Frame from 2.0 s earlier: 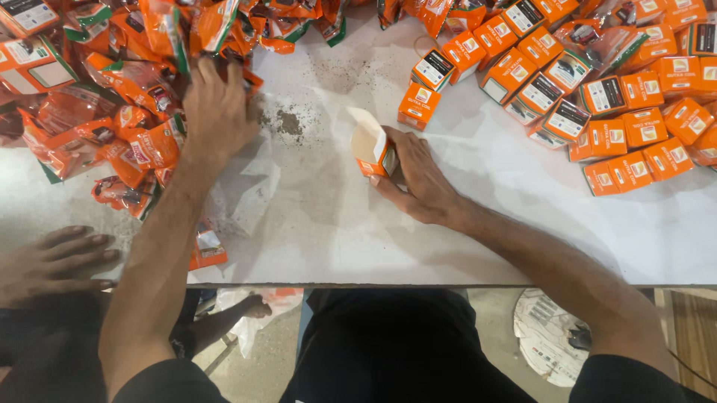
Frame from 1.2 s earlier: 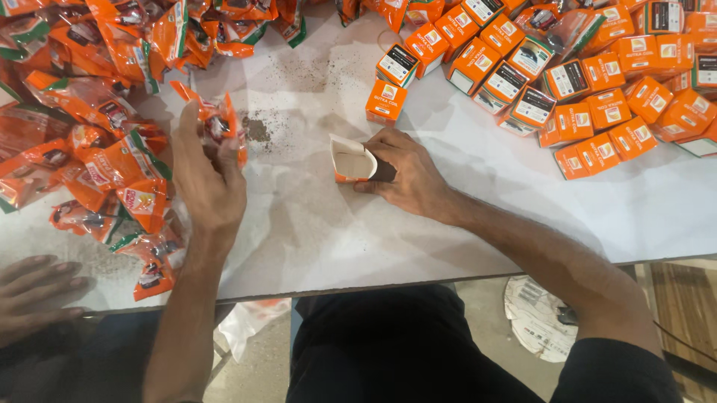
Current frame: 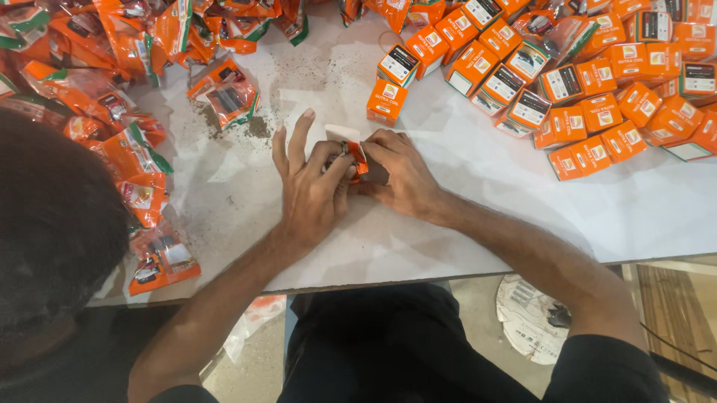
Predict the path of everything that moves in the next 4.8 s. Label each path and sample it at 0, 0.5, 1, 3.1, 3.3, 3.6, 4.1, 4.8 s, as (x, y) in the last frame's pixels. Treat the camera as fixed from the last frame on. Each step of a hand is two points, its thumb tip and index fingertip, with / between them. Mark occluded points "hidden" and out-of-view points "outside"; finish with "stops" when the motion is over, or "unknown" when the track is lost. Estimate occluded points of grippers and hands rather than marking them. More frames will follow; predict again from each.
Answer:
small orange carton: (358, 162) (342, 161) (342, 161) (523, 120) (521, 126) (522, 132) (516, 127) (504, 127)
small orange carton: hidden hidden hidden hidden hidden hidden outside (87, 40)
left hand: (352, 171)/(352, 163) (339, 153)/(333, 154) (346, 162)/(348, 151) unknown
right hand: (354, 193)/(354, 149) (353, 186)/(356, 143) (353, 186)/(348, 156) (480, 174)/(528, 137) (479, 172)/(509, 131) (486, 162)/(510, 126) (480, 163)/(500, 126) (469, 158)/(486, 121)

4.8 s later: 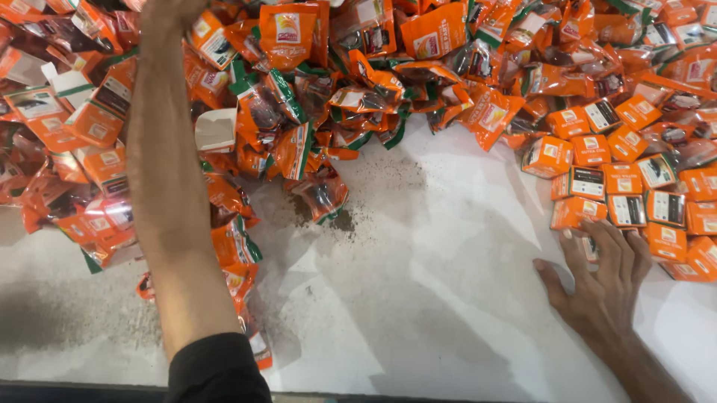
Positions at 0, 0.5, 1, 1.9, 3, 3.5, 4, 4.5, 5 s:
small orange carton: (587, 246) (610, 244) stops
small orange carton: hidden hidden (397, 159) (448, 266) (441, 269) (441, 267) (449, 272) (448, 272) (540, 198)
orange plastic packet: hidden hidden (387, 97) (372, 212) (437, 265) (441, 268) hidden hidden hidden
small orange carton: hidden (384, 73) (432, 160) stops
left hand: (241, 19)/(216, 19) (383, 80)/(376, 44) (393, 139)/(406, 102) (381, 229)/(378, 212) (436, 270)/(424, 234) (431, 280)/(448, 264) (447, 298)/(458, 270) (440, 299)/(441, 287) (263, 132)/(221, 89)
right hand: (539, 264)/(563, 233) (457, 276)/(466, 241) (396, 183)/(411, 130) (439, 289)/(460, 253) (439, 296)/(454, 259) (447, 293)/(449, 265) (447, 287)/(464, 267) (441, 292)/(473, 261) (473, 252)/(528, 223)

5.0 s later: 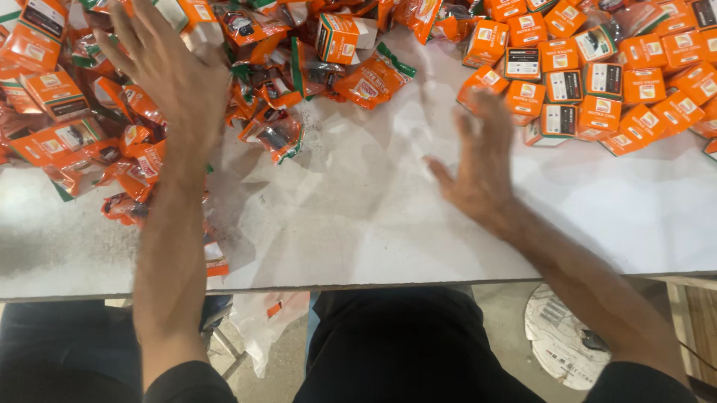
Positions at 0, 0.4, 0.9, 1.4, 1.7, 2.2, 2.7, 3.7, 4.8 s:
orange plastic packet: (272, 133) (272, 133) (351, 170) (393, 170) (388, 173) (378, 170) hidden hidden hidden
small orange carton: (190, 20) (388, 171) (394, 172) (392, 169) (386, 168) (382, 163) (387, 170) (433, 126) hidden
small orange carton: (344, 38) (344, 38) (344, 38) (344, 38) (344, 38) (344, 38) (344, 38) (344, 38) (407, 159)
orange plastic packet: (374, 78) (374, 78) (374, 78) (374, 78) (374, 78) (374, 78) (374, 78) (374, 78) (354, 122)
left hand: (203, 50)/outside (357, 162)/(359, 153) (348, 186)/(339, 188) (390, 183)/(389, 163) (383, 174)/(381, 159) (386, 174)/(378, 161) (378, 169)/(381, 152) (356, 108)/(366, 82) (357, 135)/(359, 117)
right hand: (425, 156)/(461, 106) (393, 193)/(393, 147) (400, 195)/(397, 149) (401, 198)/(396, 152) (396, 196)/(401, 152) (401, 194)/(393, 154) (404, 196)/(392, 170) (427, 147)/(447, 104) (400, 195)/(414, 154)

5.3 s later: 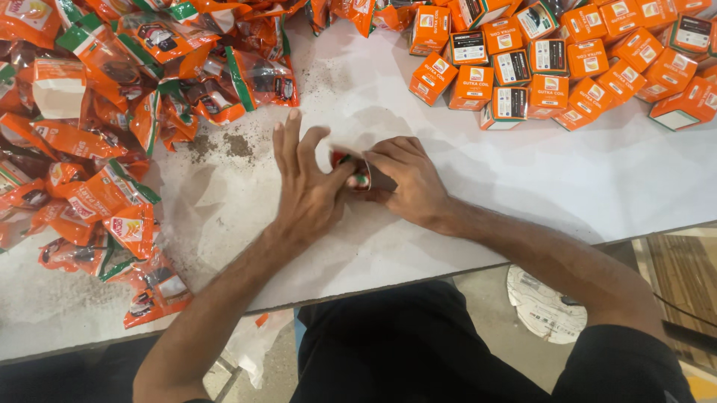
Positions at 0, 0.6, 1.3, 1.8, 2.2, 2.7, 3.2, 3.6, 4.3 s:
small orange carton: (358, 172) (350, 164) (356, 174) (356, 169) (534, 17) (540, 16) stops
small orange carton: hidden hidden hidden hidden hidden (365, 147) (366, 162) (359, 160) (353, 162)
orange plastic packet: (263, 78) (263, 78) (263, 78) (263, 78) (263, 78) (274, 80) (330, 177) (352, 166) (351, 171)
left hand: (357, 182)/(356, 161) (346, 169)/(356, 148) (358, 200)/(354, 165) (348, 198)/(349, 182) (283, 12)/outside (260, 116)/(277, 58) (330, 184)/(335, 179) (358, 169)/(355, 151) (348, 156)/(343, 152)
right hand: (364, 196)/(364, 155) (363, 193)/(358, 159) (368, 190)/(377, 160) (368, 192)/(368, 146) (378, 139)/(420, 72) (366, 172)/(379, 124) (368, 189)/(368, 149) (366, 193)/(364, 149) (361, 193)/(363, 151)

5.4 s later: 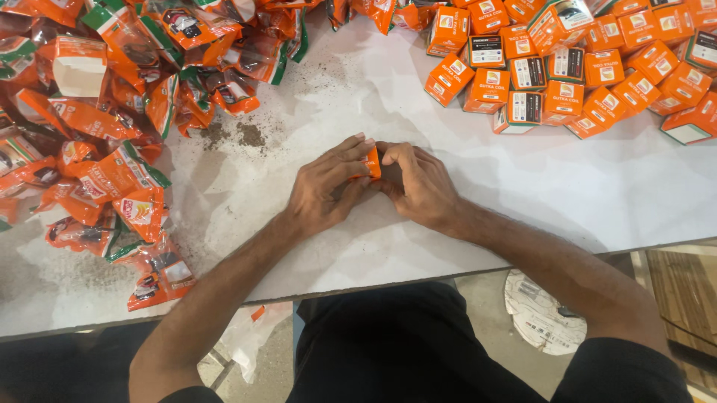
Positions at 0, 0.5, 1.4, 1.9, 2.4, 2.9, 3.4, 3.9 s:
small orange carton: (371, 163) (441, 74) hidden hidden hidden hidden hidden hidden
small orange carton: hidden hidden (372, 150) (374, 160) (368, 167) (360, 157) (361, 165) (369, 164)
orange plastic packet: hidden hidden hidden (327, 157) (362, 166) (362, 162) hidden hidden
right hand: (375, 184)/(390, 158) (423, 104)/(463, 56) (368, 176)/(375, 133) (371, 189)/(380, 150) (367, 194)/(372, 147) (368, 189)/(376, 146) (369, 188)/(370, 170) (375, 188)/(391, 157)

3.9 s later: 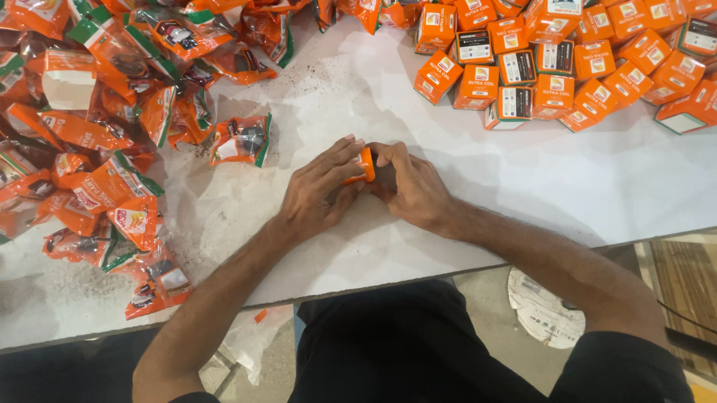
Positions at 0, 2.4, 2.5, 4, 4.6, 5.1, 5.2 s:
orange plastic packet: (241, 140) (241, 140) (241, 140) (358, 166) (355, 162) hidden hidden
small orange carton: hidden hidden outside (364, 163) (356, 159) (364, 164) (361, 166)
right hand: (371, 189)/(385, 157) (372, 148)/(415, 81) (378, 151)/(428, 83) (364, 195)/(365, 149) (368, 187)/(364, 152) (370, 186)/(375, 161) (372, 185)/(384, 157)

